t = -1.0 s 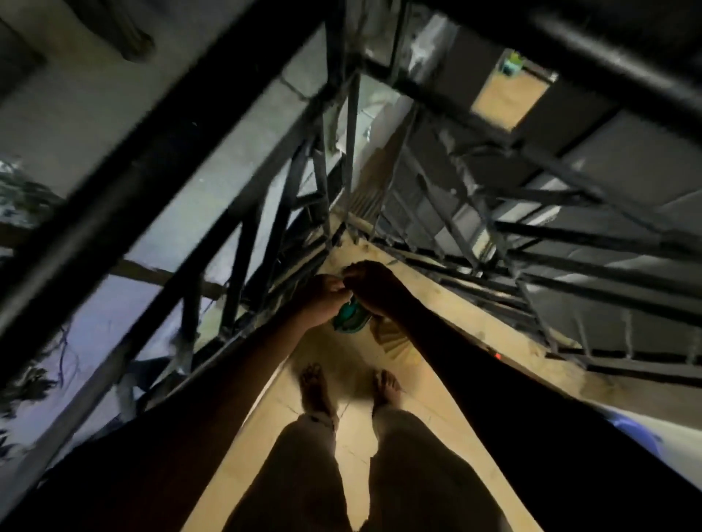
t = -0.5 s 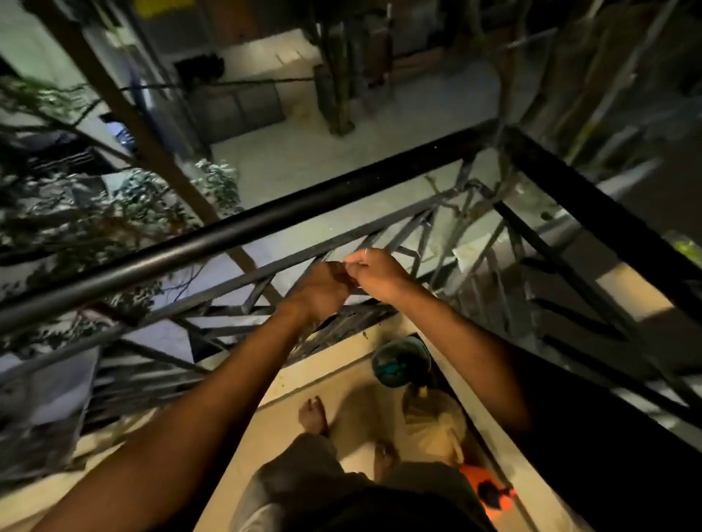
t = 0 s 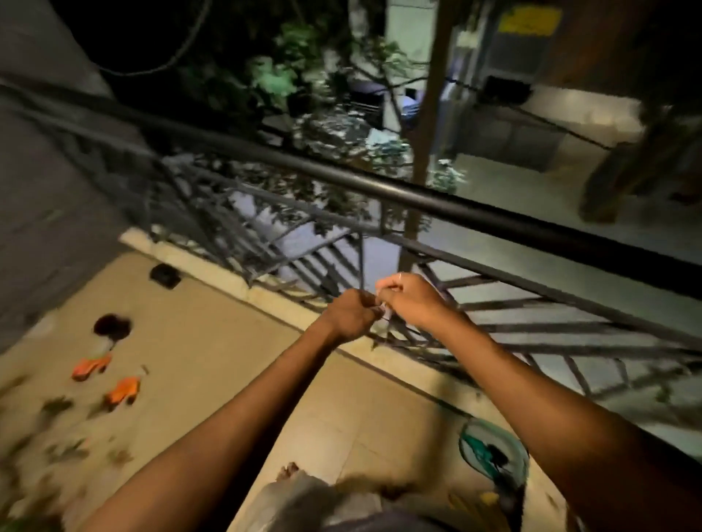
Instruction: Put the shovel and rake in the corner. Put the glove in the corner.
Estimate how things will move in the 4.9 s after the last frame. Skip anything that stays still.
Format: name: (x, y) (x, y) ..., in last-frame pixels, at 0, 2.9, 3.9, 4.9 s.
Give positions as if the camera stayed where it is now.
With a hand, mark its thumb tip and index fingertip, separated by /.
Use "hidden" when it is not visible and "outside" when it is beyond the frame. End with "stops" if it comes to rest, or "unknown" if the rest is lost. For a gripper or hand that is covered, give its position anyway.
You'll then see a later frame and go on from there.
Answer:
orange and grey work glove: (123, 392) (88, 381) (105, 374) (96, 379)
left hand: (376, 311)/(370, 326) (119, 376)/(115, 382) (110, 368)/(109, 368) (90, 377)/(97, 383)
right hand: (381, 293)/(375, 295) (97, 367)/(109, 367) (106, 361)/(108, 363) (104, 353)/(103, 355)

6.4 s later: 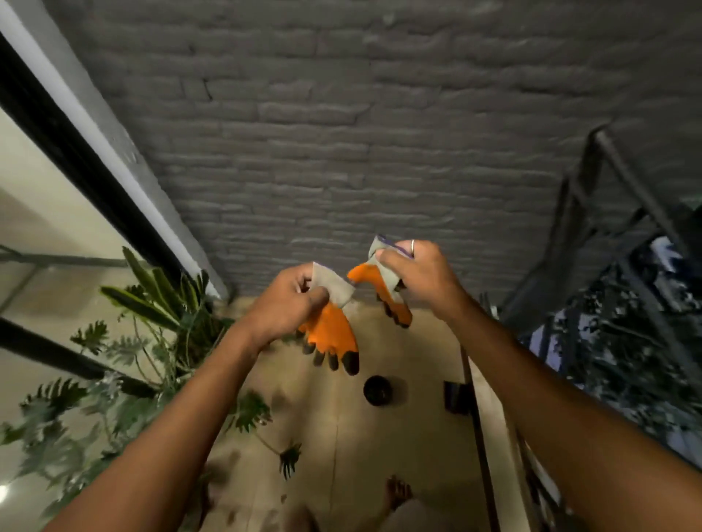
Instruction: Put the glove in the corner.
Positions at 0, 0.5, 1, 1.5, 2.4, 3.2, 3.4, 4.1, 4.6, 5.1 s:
orange and grey work glove: (329, 322) (339, 248) (328, 250) (278, 232) (295, 230) (339, 227) (337, 218) (345, 209) (330, 209) (327, 220)
orange and grey work glove: (382, 284) (392, 223) (396, 226) (337, 253) (342, 214) (366, 200) (361, 187) (366, 183) (356, 178) (357, 179)
left hand: (325, 294)/(342, 292) (337, 184)/(354, 188) (323, 169)/(335, 192) (283, 100)/(344, 136) (362, 74)/(379, 106) (348, 111)/(364, 132) (341, 107)/(351, 87) (342, 98)/(345, 115) (333, 109)/(337, 77) (328, 118)/(343, 95)
right hand: (381, 255)/(390, 277) (396, 168)/(402, 191) (421, 184)/(396, 197) (331, 163)/(314, 153) (324, 125)/(331, 104) (367, 113)/(365, 103) (365, 114)/(362, 82) (384, 96)/(351, 96) (359, 112)/(355, 80) (374, 122)/(353, 91)

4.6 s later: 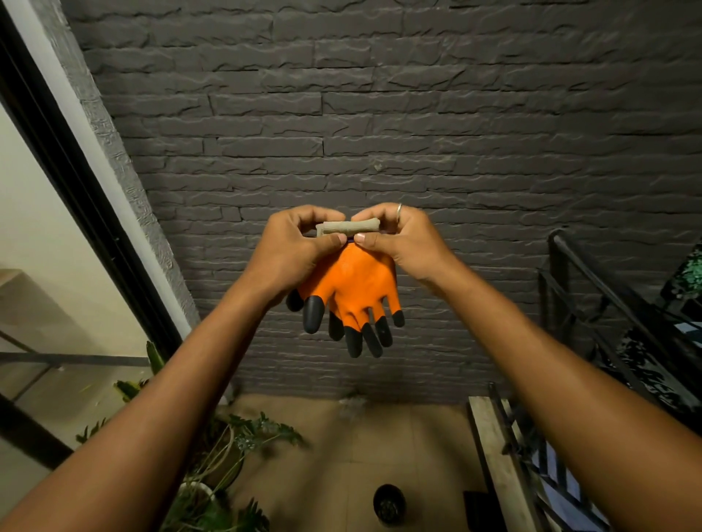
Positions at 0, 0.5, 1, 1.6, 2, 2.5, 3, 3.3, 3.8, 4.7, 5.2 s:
orange and grey work glove: (338, 302) (336, 309) (340, 304) (338, 298) (338, 293) (339, 284) (340, 273) (337, 264) (341, 263) (335, 265) (330, 267)
orange and grey work glove: (356, 280) (357, 280) (359, 277) (361, 279) (357, 275) (356, 272) (353, 266) (349, 260) (351, 258) (345, 259) (337, 263)
left hand: (340, 237)/(343, 219) (337, 243)/(346, 231) (340, 246)/(344, 225) (350, 256)/(348, 234) (348, 249)/(345, 236) (346, 236)/(339, 232) (345, 251)/(348, 246) (345, 253)/(342, 237) (341, 256)/(346, 262) (342, 247)/(347, 271) (332, 277)/(330, 276)
right hand: (357, 238)/(354, 221) (367, 244)/(353, 228) (359, 243)/(356, 214) (360, 254)/(359, 233) (367, 253)/(352, 227) (354, 251)/(347, 234) (351, 233)/(340, 229) (348, 245)/(347, 238) (348, 258)/(344, 238) (355, 271)/(352, 254) (342, 268)/(323, 251)

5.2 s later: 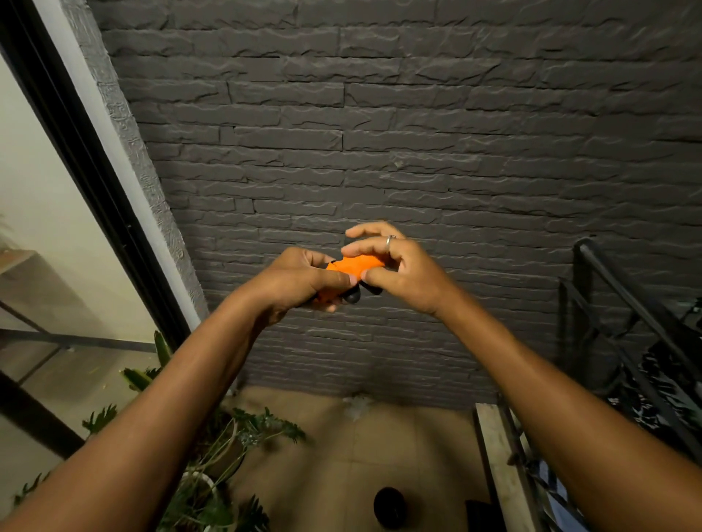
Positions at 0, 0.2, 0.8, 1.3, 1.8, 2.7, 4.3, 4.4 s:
orange and grey work glove: (350, 272) (343, 274) (251, 286) (175, 307) outside hidden hidden hidden
orange and grey work glove: (358, 268) (349, 270) (267, 281) (189, 295) outside hidden hidden hidden
left hand: (352, 283)/(348, 281) (342, 287)/(340, 279) (264, 305)/(258, 286) (181, 306)/(191, 309) outside unknown
right hand: (362, 274)/(344, 254) (347, 275)/(335, 253) (268, 294)/(259, 268) (193, 297)/(183, 277) outside unknown

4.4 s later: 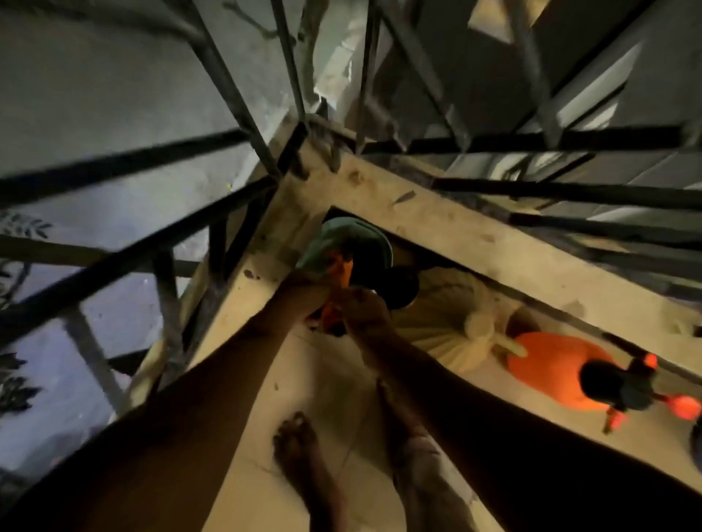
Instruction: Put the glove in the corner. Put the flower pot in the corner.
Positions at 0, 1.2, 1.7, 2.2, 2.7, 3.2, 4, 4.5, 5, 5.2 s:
orange and grey work glove: (340, 290) (326, 262) stops
orange and grey work glove: (342, 283) (327, 259) stops

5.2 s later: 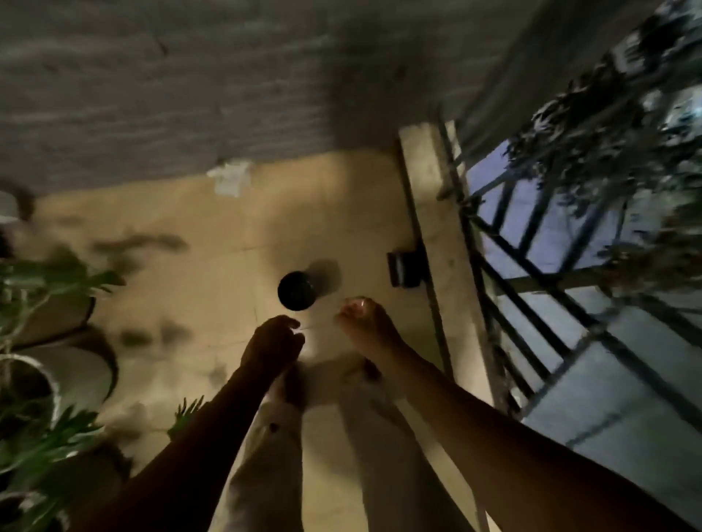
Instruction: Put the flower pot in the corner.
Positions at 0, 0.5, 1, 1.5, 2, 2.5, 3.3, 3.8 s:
small black plastic flower pot: (297, 291) (298, 292) (307, 278) (332, 216) outside hidden hidden hidden
left hand: (298, 335)/(295, 323) (279, 294)/(278, 287) (267, 289)/(284, 268) (336, 211)/(291, 117) unknown
right hand: (334, 314)/(338, 302) (309, 294)/(307, 288) (336, 279)/(323, 268) (372, 208)/(383, 177) unknown

